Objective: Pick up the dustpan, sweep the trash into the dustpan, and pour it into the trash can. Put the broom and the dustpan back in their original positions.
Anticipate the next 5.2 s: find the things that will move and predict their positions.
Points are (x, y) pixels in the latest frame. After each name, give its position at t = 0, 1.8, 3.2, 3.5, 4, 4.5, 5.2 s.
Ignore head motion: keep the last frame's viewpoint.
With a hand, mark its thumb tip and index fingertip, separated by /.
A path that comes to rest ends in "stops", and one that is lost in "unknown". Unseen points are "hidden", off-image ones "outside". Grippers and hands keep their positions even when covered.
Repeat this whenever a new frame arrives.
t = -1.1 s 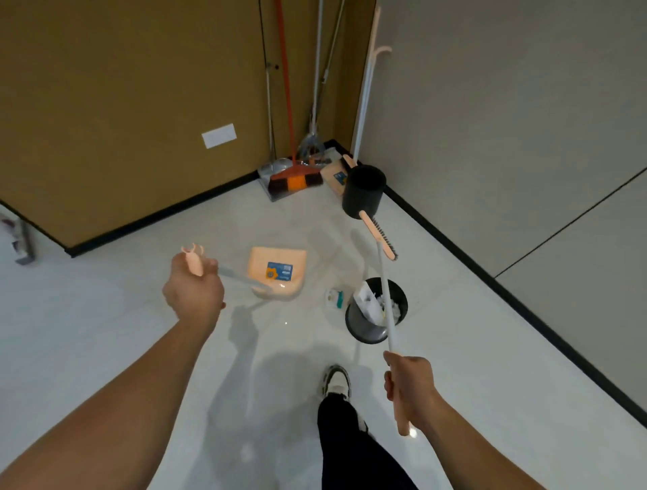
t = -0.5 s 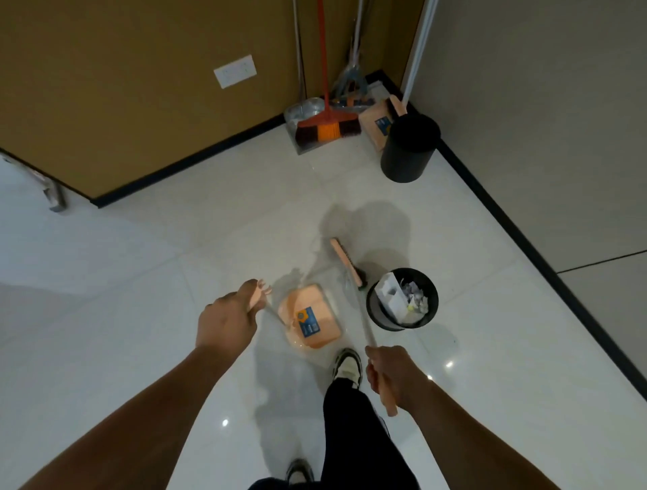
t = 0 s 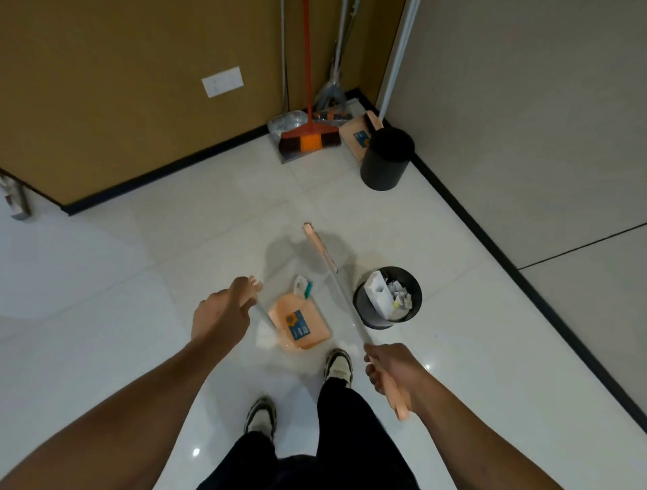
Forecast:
peach long-handled dustpan: (298, 322) (269, 283) (356, 318) (431, 363) (504, 422) outside outside
peach broom with white pole: (320, 249) (320, 238) (465, 307) (542, 362) (597, 434) outside outside
crumpled white and teal trash: (302, 288) hidden (344, 335) (421, 405) outside hidden hidden
left hand: (250, 295)/(251, 283) (237, 251)/(237, 239) (320, 317)/(290, 283) (403, 388)/(387, 369) outside/(470, 458) outside outside
right hand: (366, 349)/(367, 362) (370, 325)/(366, 326) (428, 473)/(418, 481) outside outside outside outside

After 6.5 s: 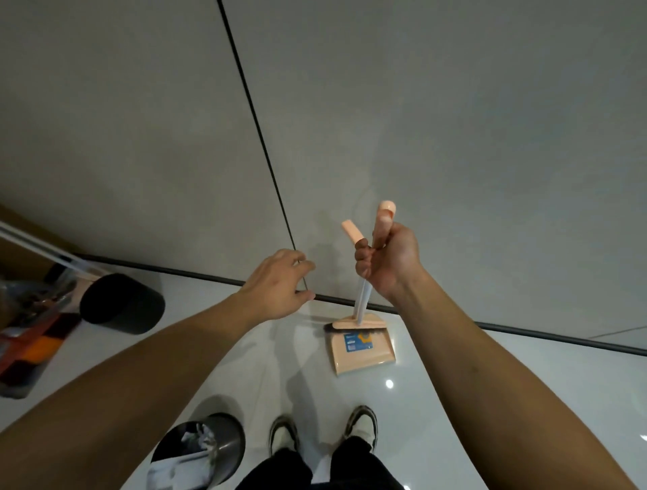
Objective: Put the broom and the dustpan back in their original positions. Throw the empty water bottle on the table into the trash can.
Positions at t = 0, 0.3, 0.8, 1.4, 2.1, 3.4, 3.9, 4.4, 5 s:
peach long-handled dustpan: (360, 343) (342, 329) (360, 338) stops
peach broom with white pole: (357, 325) (340, 309) (358, 319) stops
left hand: (314, 290)/(313, 260) (313, 275)/(316, 250) (432, 314)/(448, 291) unknown
right hand: (374, 226)/(387, 242) (405, 225)/(386, 226) (453, 346)/(480, 338) unknown

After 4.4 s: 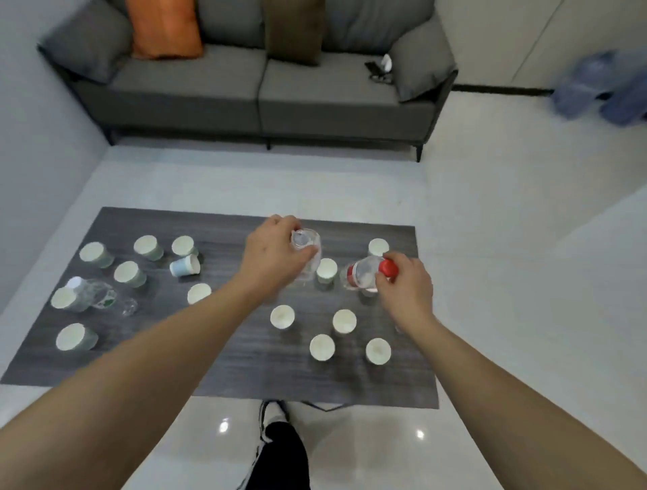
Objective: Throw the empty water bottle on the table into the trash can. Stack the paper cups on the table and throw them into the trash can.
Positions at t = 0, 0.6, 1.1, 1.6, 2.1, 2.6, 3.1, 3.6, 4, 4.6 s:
clear capless plastic bottle: (305, 251) hidden hidden hidden outside outside outside outside hidden hidden
red-capped plastic bottle: (366, 273) hidden hidden hidden outside outside outside outside hidden hidden

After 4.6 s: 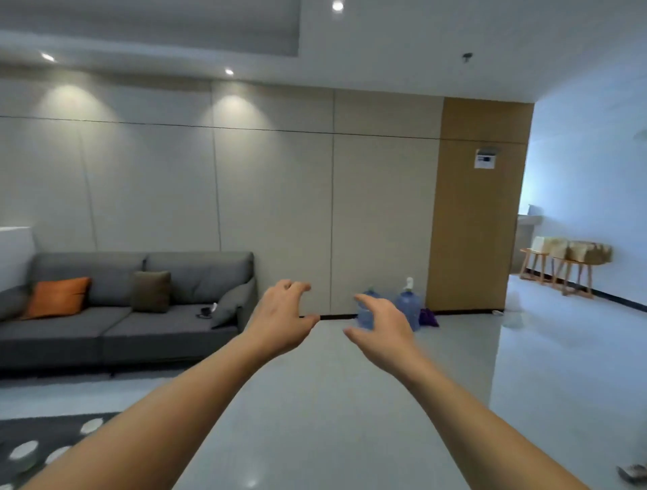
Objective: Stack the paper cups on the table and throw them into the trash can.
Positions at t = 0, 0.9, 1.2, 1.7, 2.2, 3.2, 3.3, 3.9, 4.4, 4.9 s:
paper cup: hidden outside outside outside outside outside outside (35, 448) (38, 453) (16, 461)
paper cup: hidden outside outside outside outside outside outside outside (89, 417) (70, 457)
left hand: (317, 311)/(308, 281) outside outside outside outside outside outside (37, 449)/(47, 430) (42, 454)/(48, 433) (17, 464)/(23, 445)
right hand: (345, 327)/(354, 294) outside outside outside outside outside outside/(12, 489) outside/(72, 480) (78, 423)/(97, 401) (56, 468)/(71, 442)

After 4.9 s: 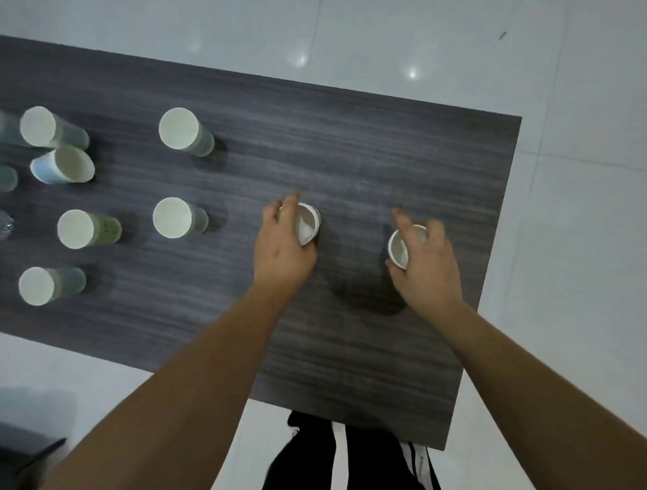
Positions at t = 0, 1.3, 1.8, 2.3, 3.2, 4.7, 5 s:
paper cup: (300, 223) (85, 230) (6, 279) (6, 267) outside (44, 298) outside
paper cup: (408, 247) (149, 125) (150, 192) (90, 158) outside (89, 285) outside
paper cup: (185, 131) (185, 131) (161, 194) hidden hidden hidden hidden
left hand: (313, 241)/(296, 195) (93, 243)/(64, 207) (15, 281)/outside (16, 272)/outside outside (41, 313)/(24, 283) outside
right hand: (389, 264)/(398, 212) (133, 138)/(133, 73) (134, 213)/(138, 165) (56, 165)/(100, 145) outside (77, 308)/(76, 268) outside

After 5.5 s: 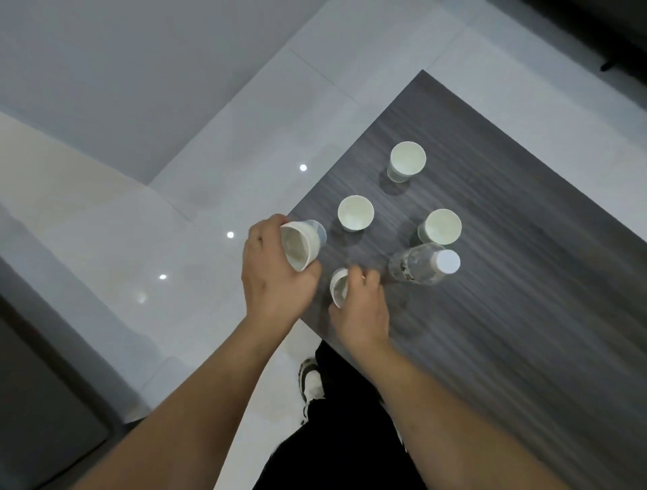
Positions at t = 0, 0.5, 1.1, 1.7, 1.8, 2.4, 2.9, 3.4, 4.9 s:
white-capped plastic bottle: (423, 264) (423, 264) (423, 264) (454, 309) (461, 318) (508, 385) hidden hidden outside
paper cup: (299, 245) (356, 229) (415, 152) hidden hidden hidden hidden hidden hidden
paper cup: (346, 288) (479, 314) (443, 230) (433, 166) (402, 179) (635, 332) hidden hidden hidden
paper cup: (355, 213) (361, 231) hidden hidden hidden hidden hidden hidden hidden
left hand: (311, 262)/(286, 220) (365, 251)/(357, 208) (415, 171)/(416, 126) (397, 195)/(425, 125) (373, 211)/(404, 151) (532, 349)/(600, 278) unknown
right hand: (335, 304)/(349, 273) (454, 311)/(494, 314) (428, 239)/(453, 218) (401, 164)/(478, 127) (359, 190)/(454, 135) (570, 460)/(602, 429) unknown

